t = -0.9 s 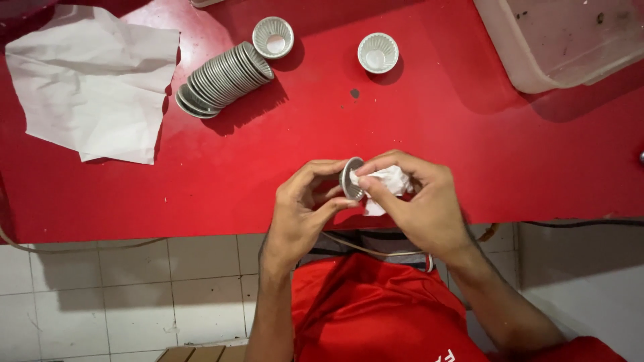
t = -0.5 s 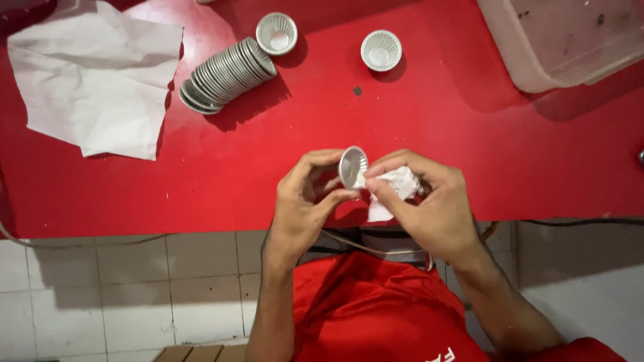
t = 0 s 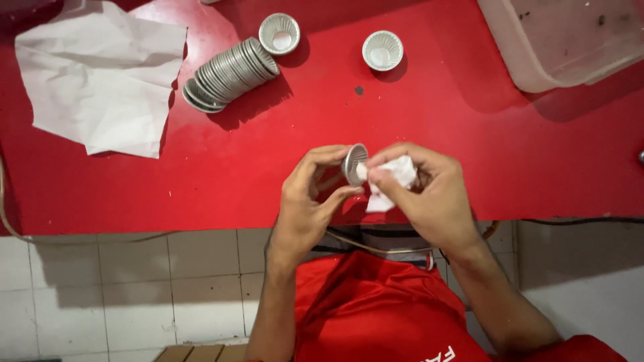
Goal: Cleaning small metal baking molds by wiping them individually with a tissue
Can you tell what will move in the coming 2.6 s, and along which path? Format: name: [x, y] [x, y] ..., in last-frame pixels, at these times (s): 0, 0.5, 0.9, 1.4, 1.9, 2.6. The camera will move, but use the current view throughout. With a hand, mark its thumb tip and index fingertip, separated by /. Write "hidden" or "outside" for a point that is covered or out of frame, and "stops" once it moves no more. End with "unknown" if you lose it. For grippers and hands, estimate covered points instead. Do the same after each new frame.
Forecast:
crumpled white tissue: [391, 178] [390, 184] [385, 181] [383, 176] [373, 183] [378, 183]
right hand: [368, 182]/[366, 168] [368, 185]/[366, 177] [360, 189]/[355, 182] [356, 175]/[354, 165] [353, 181]/[346, 171] [350, 180]/[347, 175]

